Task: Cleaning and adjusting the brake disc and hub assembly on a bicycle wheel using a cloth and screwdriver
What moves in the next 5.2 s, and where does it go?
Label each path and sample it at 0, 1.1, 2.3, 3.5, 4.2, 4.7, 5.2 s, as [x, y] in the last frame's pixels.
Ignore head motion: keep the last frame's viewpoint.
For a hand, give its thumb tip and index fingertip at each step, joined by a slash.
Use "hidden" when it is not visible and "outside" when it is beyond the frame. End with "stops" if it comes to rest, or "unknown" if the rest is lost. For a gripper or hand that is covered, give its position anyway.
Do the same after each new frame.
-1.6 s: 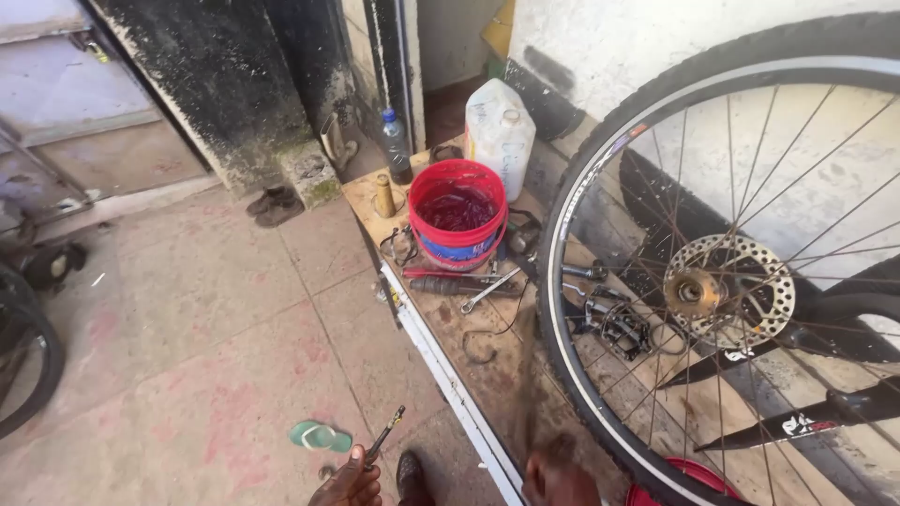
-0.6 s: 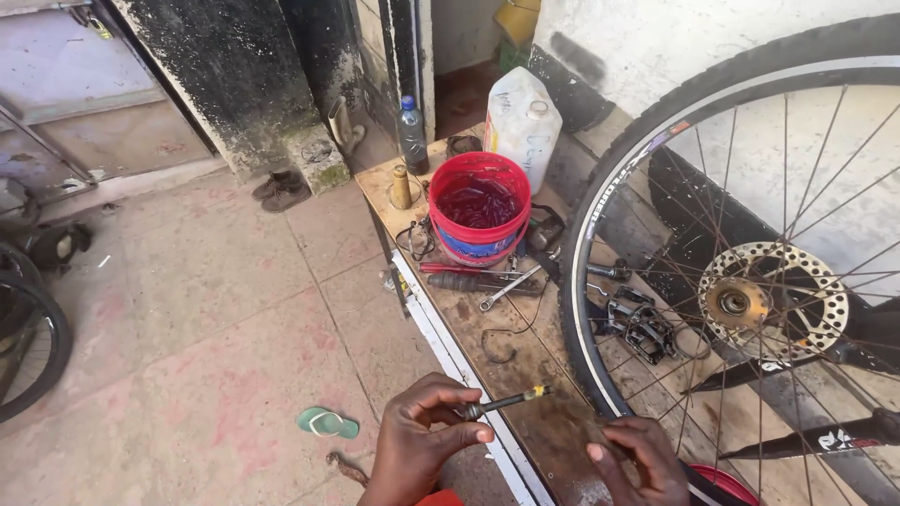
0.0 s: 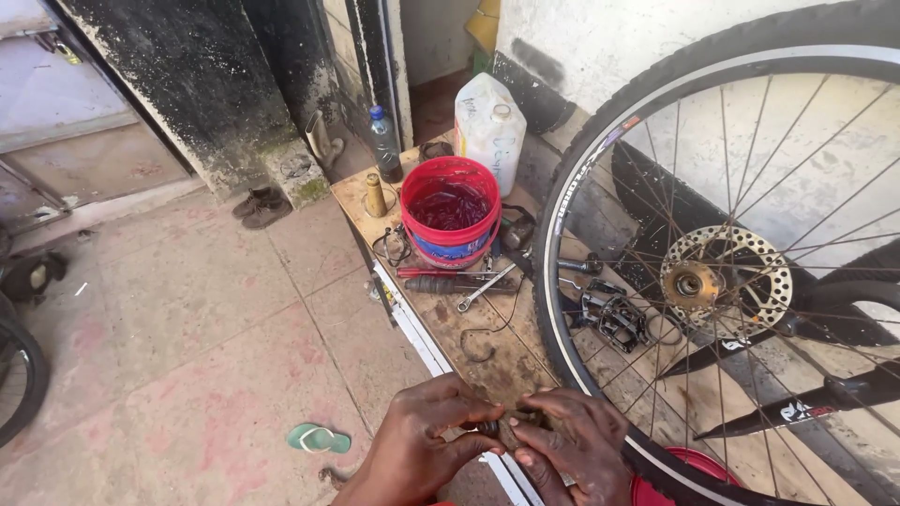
black metal hub axle: [492, 424] [514, 415] [507, 427] [511, 433] [503, 377] [513, 385] [522, 389]
dirty brown cloth: [523, 426] [532, 418] [530, 429] [530, 434] [541, 416] stops
left hand: [503, 442]/[502, 411] [521, 423]/[523, 402] [514, 426]/[512, 418] [519, 445]/[512, 423] [498, 405]/[485, 389] [506, 412]/[502, 388] [510, 411]/[505, 381]
right hand: [518, 444]/[511, 423] [525, 432]/[520, 413] [526, 436]/[524, 425] [526, 424]/[529, 432] [554, 437]/[589, 409] [548, 424]/[554, 392] [539, 436]/[553, 391]

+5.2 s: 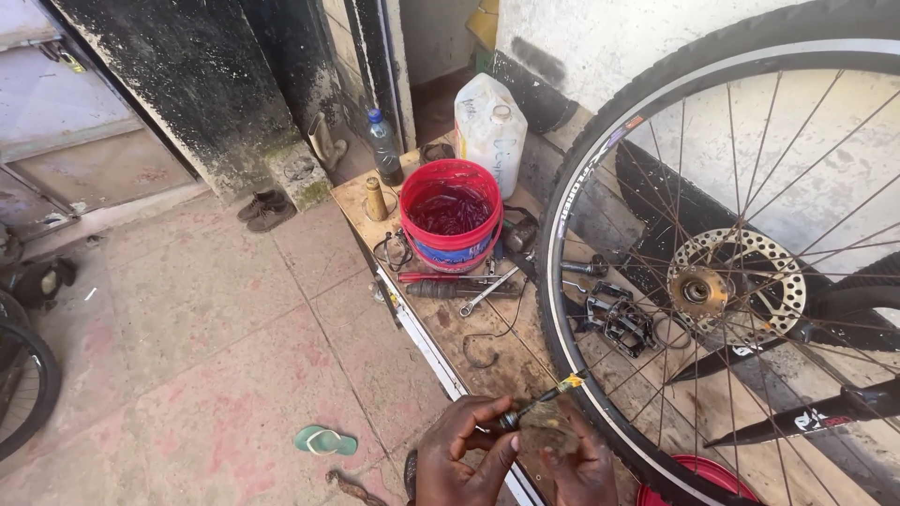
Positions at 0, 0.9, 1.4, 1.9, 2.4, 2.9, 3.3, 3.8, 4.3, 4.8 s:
black metal hub axle: [529, 408] [523, 434] [516, 434] [519, 415] [513, 401] [528, 396] [521, 407] [521, 416] [530, 425] hidden
dirty brown cloth: [546, 433] [528, 416] [520, 431] [520, 425] [522, 405] [513, 394] [526, 397] [530, 404] [540, 405] [588, 379]
left hand: [517, 431]/[511, 399] [503, 432]/[521, 455] [508, 461]/[485, 451] [526, 444]/[514, 436] [520, 449]/[497, 423] [528, 423]/[512, 416] [519, 434]/[502, 421] [518, 436]/[506, 427] [531, 437]/[534, 463] [469, 431]/[474, 443]
right hand: [547, 451]/[561, 403] [513, 449]/[527, 420] [515, 456]/[517, 429] [525, 450]/[509, 425] [514, 431]/[520, 417] [520, 421]/[507, 376] [537, 396]/[523, 386] [531, 426]/[512, 424] [539, 410]/[537, 440] [603, 384]/[611, 379]

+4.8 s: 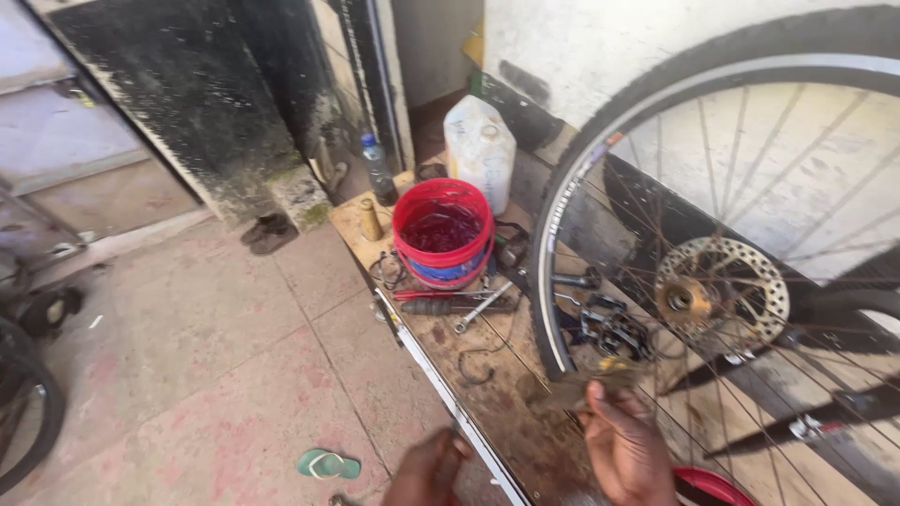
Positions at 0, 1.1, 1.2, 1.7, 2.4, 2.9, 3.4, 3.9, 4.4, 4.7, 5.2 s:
black metal hub axle: hidden hidden hidden [466, 394] hidden hidden [511, 448] [523, 442] [496, 462] [513, 441] hidden
dirty brown cloth: [577, 389] [518, 423] [522, 425] [533, 430] [533, 410] [530, 418] [542, 421] [555, 421] [544, 428] [557, 421] [532, 451]
left hand: [460, 443]/[466, 455] [444, 400]/[463, 401] [452, 402]/[471, 405] [483, 409]/[499, 408] [521, 449]/[505, 440] [496, 450]/[509, 474] [512, 422]/[517, 453] [516, 416]/[524, 460] [505, 440]/[504, 461] [496, 421]/[520, 466] [513, 474]/[521, 465]
right hand: [592, 395]/[599, 389] [540, 453]/[544, 422] [530, 451]/[535, 416] [533, 450]/[533, 438] [527, 421]/[532, 402] [531, 433]/[507, 428] [547, 437]/[522, 403] [558, 424]/[544, 407] [548, 439]/[540, 415] [554, 422]/[546, 410] [535, 454]/[518, 441]

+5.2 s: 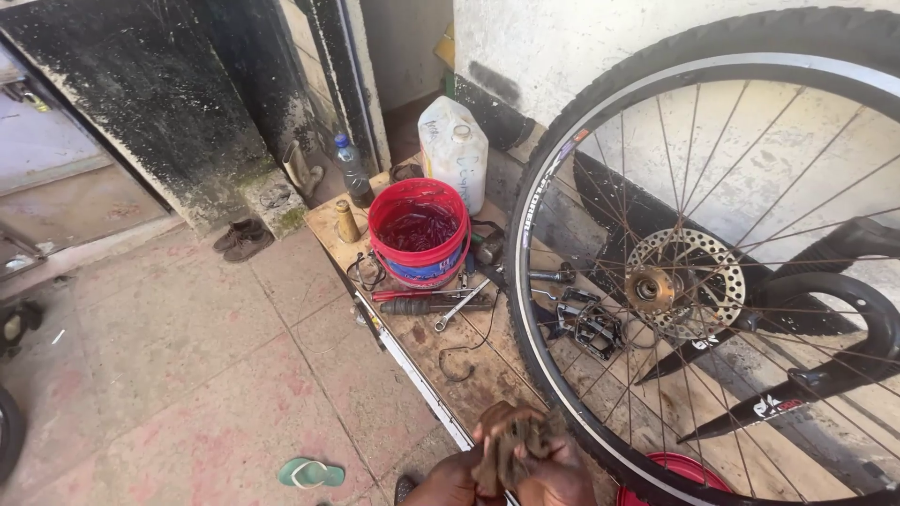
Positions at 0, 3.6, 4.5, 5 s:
dirty brown cloth: [512, 443] [499, 393] [511, 417] [511, 417]
red-handled screwdriver: [408, 294] [412, 285] [519, 324] [577, 310]
left hand: [497, 470]/[505, 461] [371, 298]/[381, 287] [490, 351]/[481, 329] [546, 334]/[536, 309]
right hand: [515, 445]/[499, 434] [493, 407]/[515, 392] [510, 450]/[522, 417] [510, 452]/[524, 418]

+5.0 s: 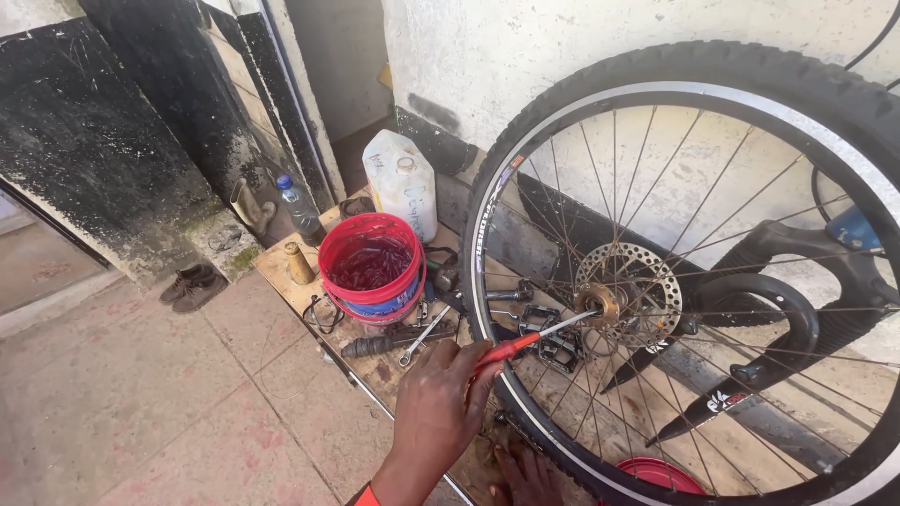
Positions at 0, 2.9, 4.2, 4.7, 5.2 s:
red-handled screwdriver: [526, 342] [557, 353] [546, 360] [542, 364] [548, 375]
left hand: [499, 369]/[488, 345] [537, 393]/[522, 390] [520, 396]/[504, 382] [515, 398]/[495, 392] [484, 386]/[471, 394]

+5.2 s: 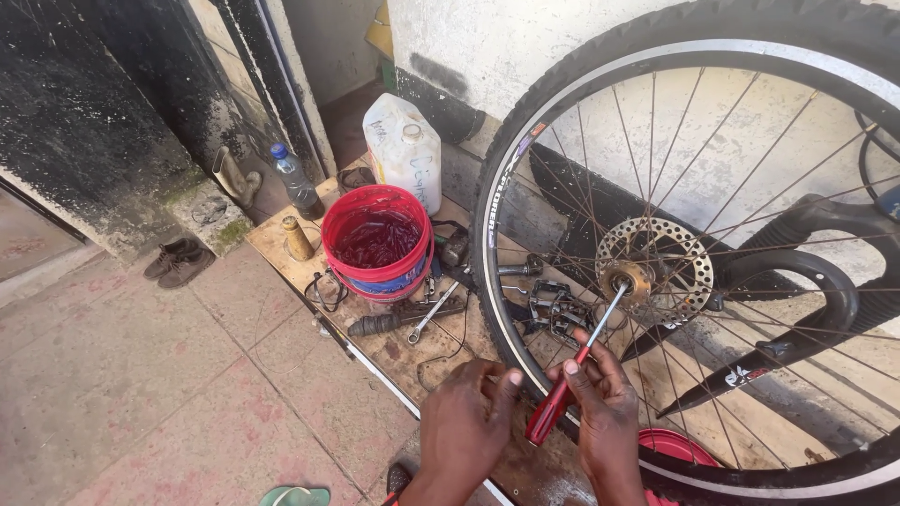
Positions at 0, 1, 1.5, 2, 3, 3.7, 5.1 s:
dirty brown cloth: hidden [516, 428] [496, 408] [458, 355] [564, 483] [572, 458] [418, 444]
red-handled screwdriver: [578, 358] [585, 445] outside outside outside outside [478, 398]
left hand: [517, 373]/[501, 379] [521, 454]/[508, 397] [502, 418]/[497, 388] [467, 371]/[464, 339] [539, 462]/[553, 455] [558, 453]/[567, 429] [407, 401]/[423, 433]
right hand: [568, 365]/[581, 332] [576, 461]/[575, 415] outside unknown

